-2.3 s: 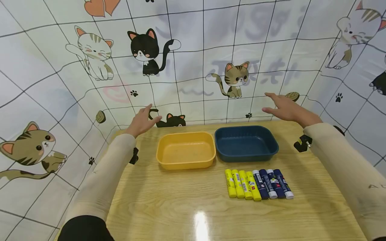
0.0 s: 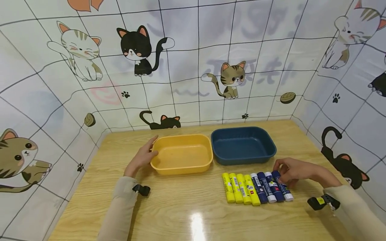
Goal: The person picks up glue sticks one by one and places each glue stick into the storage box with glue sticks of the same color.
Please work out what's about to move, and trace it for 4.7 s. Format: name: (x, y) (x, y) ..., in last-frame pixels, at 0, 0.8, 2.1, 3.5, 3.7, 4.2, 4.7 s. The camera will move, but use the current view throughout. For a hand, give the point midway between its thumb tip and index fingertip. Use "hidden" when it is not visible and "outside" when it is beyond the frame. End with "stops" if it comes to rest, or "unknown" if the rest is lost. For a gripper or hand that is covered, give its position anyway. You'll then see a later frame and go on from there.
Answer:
dark blue glue stick: (283, 187) (288, 171) (272, 136) (261, 139) (260, 140) (261, 144) (260, 147)
right hand: (278, 177) (284, 164) (268, 130) (256, 133) (257, 134) (257, 135) (256, 138)

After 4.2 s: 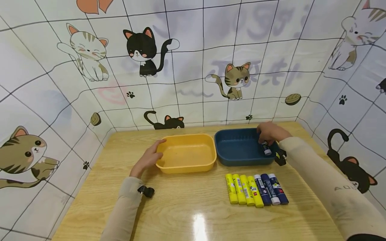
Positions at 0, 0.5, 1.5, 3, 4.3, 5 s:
right hand: (261, 136) (260, 140) (261, 137) (273, 179) stops

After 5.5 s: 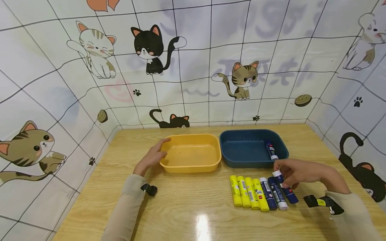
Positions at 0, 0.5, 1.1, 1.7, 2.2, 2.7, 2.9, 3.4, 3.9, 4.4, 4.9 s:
dark blue glue stick: (285, 187) (284, 182) (279, 173) (278, 167) (276, 161) (273, 154) (273, 152) (271, 147) (269, 143) (267, 140) (266, 139)
right hand: (280, 180) (279, 175) (275, 166) (275, 159) (274, 153) (270, 146) (269, 144) (266, 139) (265, 137) (263, 132) (262, 131)

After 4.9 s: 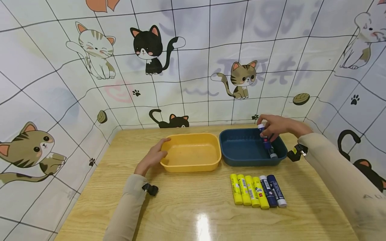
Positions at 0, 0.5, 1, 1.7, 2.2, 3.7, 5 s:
dark blue glue stick: (265, 137) (263, 139) (263, 142) (263, 146) stops
right hand: (261, 130) (259, 133) (259, 135) (259, 139) (260, 139) (263, 142) (267, 151)

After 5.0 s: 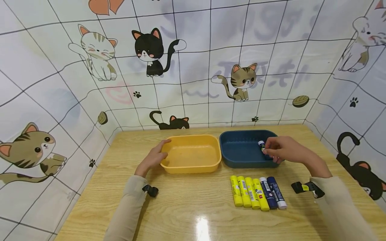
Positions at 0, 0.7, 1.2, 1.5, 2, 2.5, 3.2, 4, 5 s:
dark blue glue stick: (277, 192) (277, 192) (278, 194) (279, 194) (280, 194) (280, 193) (280, 189) (279, 180) (279, 170)
right hand: (267, 153) (273, 173) (272, 180) (273, 180) (275, 183) (273, 185) (272, 183) (269, 175) (269, 165)

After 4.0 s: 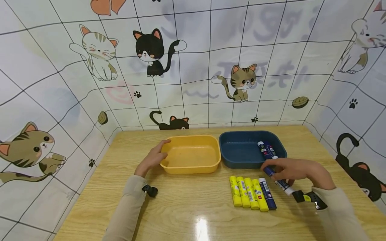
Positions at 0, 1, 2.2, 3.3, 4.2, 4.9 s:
dark blue glue stick: (279, 181) (278, 171) (262, 140) (260, 142) (257, 146) (258, 148)
right hand: (269, 176) (268, 166) (256, 135) (256, 137) (254, 140) (255, 141)

